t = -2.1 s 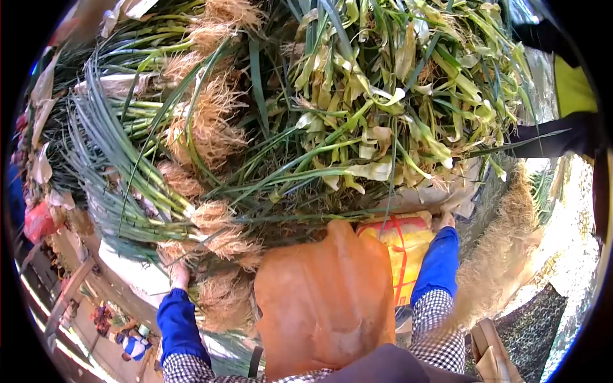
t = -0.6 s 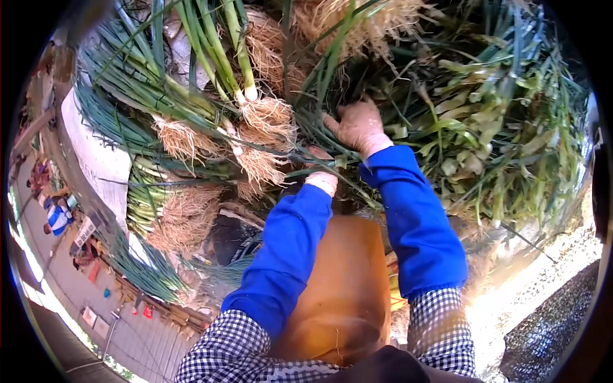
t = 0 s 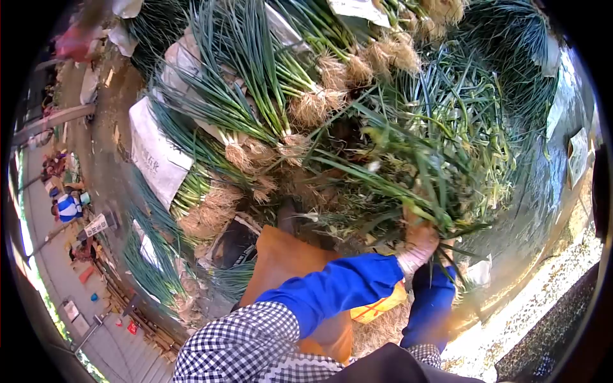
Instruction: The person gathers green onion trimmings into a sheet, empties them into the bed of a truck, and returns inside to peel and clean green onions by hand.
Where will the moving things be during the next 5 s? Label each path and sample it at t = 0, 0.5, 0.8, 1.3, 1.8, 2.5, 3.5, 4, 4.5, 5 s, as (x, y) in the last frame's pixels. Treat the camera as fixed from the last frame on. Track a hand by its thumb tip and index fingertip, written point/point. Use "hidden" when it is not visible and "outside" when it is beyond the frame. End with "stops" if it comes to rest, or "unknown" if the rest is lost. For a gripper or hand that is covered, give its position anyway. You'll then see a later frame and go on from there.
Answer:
tan woven sack sheet: hidden hidden hidden hidden hidden hidden (323, 171) (363, 155) (446, 93) (455, 98)
pile of green onion trimmings: (431, 153) (433, 151) (432, 149) (432, 138) (445, 148) (457, 142) (426, 132) (448, 140) (420, 152) (455, 144)
left hand: (434, 227)/(432, 222) (424, 204)/(428, 199) (319, 166)/(300, 156) (332, 172)/(326, 161) (395, 165)/(391, 163) (395, 161)/(397, 163) (389, 159)/(387, 156) (442, 157)/(424, 153) (419, 159)/(404, 149) (424, 160)/(412, 150)
right hand: (427, 221)/(428, 208) (431, 171)/(455, 164) (427, 172)/(450, 162) (432, 171)/(449, 161) (513, 215)/(510, 220) (497, 162)/(495, 160) (459, 104)/(458, 101) (479, 134)/(475, 126) (511, 173)/(510, 177) (513, 160)/(515, 167)

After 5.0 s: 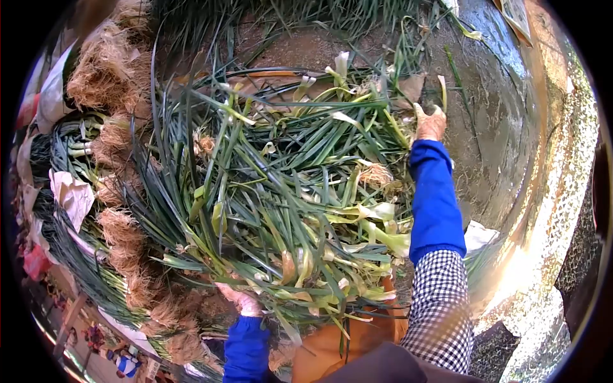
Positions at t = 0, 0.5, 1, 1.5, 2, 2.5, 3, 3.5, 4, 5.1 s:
tan woven sack sheet: (278, 91) (273, 202) (260, 324) hidden hidden hidden hidden hidden hidden hidden
pile of green onion trimmings: (278, 196) (265, 209) (233, 310) hidden hidden hidden hidden hidden hidden hidden
left hand: (234, 273)/(219, 269) (226, 269)/(223, 265) (240, 371)/(244, 362) unknown
right hand: (414, 105)/(427, 109) (378, 166)/(390, 162) (383, 291)/(380, 281) unknown

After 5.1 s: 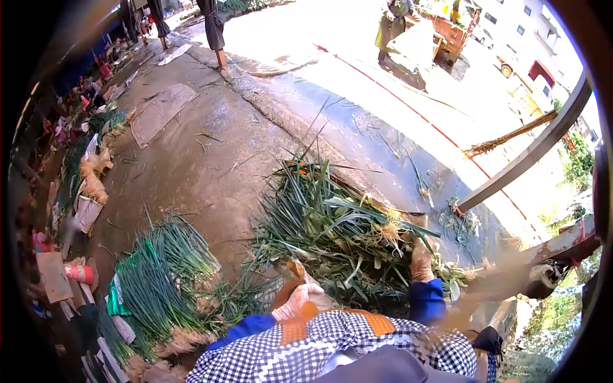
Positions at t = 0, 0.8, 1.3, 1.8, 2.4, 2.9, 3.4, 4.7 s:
tan woven sack sheet: (299, 273) (335, 86) (331, 44) (315, 35) (316, 26) (339, 22) (373, 18) (421, 1)
pile of green onion trimmings: (340, 235) (357, 103) (347, 62) (325, 51) (332, 41) (357, 37) (391, 29) (438, 9)
left hand: (317, 294)/(325, 293) (350, 80)/(351, 84) (341, 38)/(341, 41) (323, 31)/(324, 33) (322, 15)/(323, 16) (341, 13)/(342, 15) (370, 8)/(372, 8) outside
right hand: (414, 234)/(411, 234) (404, 77)/(402, 81) (379, 41)/(379, 43) (351, 29)/(351, 30) (355, 27)/(356, 28) (374, 25)/(375, 26) (396, 16)/(398, 19) (440, 1)/(441, 2)

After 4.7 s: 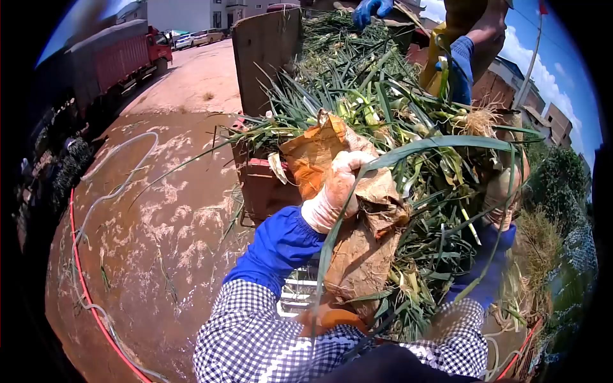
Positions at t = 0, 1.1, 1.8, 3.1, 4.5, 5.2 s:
tan woven sack sheet: (356, 220) (401, 117) hidden hidden (451, 131) outside
pile of green onion trimmings: (421, 172) (371, 121) (371, 121) (371, 121) hidden hidden
left hand: (366, 165)/(376, 167) (317, 73)/(308, 60) (319, 169)/(313, 160) (356, 129)/(332, 105) (414, 166)/(384, 153) (459, 377)/(466, 373)
right hand: (483, 194)/(481, 188) (537, 130)/(538, 124) (407, 363)/(403, 369) (319, 353)/(318, 352) (329, 349)/(327, 347) outside

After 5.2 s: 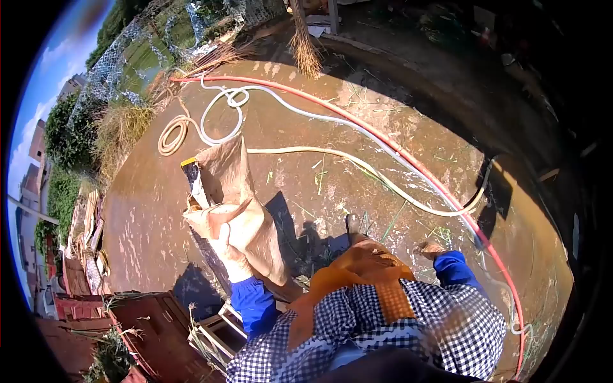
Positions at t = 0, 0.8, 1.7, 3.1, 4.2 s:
tan woven sack sheet: (239, 211) (292, 53) (346, 1) outside outside
left hand: (223, 227)/(214, 212) (279, 33)/(267, 28) outside outside outside
right hand: (417, 250)/(416, 250) (382, 70)/(384, 75) (374, 17)/(378, 12) outside outside

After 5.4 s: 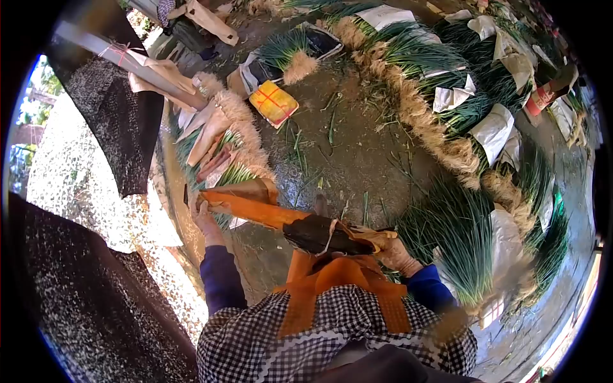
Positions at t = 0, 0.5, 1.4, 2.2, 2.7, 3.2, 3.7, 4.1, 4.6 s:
tan woven sack sheet: (292, 225) (325, 85) (366, 97) (376, 70) stops
yellow block seat tied with red straps: (274, 103) (274, 103) (274, 103) (274, 103) (274, 103) (277, 104) (259, 115) (273, 107) (271, 106)
left hand: (206, 201)/(199, 192) (302, 54)/(303, 46) (281, 109)/(278, 108) (284, 41)/(283, 45) (304, 20)/(304, 23) (326, 20)/(325, 21) (325, 25)/(323, 27) (318, 25)/(317, 29) (333, 29)/(332, 31)
right hand: (370, 251)/(363, 236) (378, 141)/(379, 129) (386, 156)/(387, 162) (344, 98)/(344, 102) (314, 78)/(313, 83) (292, 93)/(290, 95) (264, 104)/(262, 106) (286, 108)/(283, 113) (289, 108)/(285, 109)

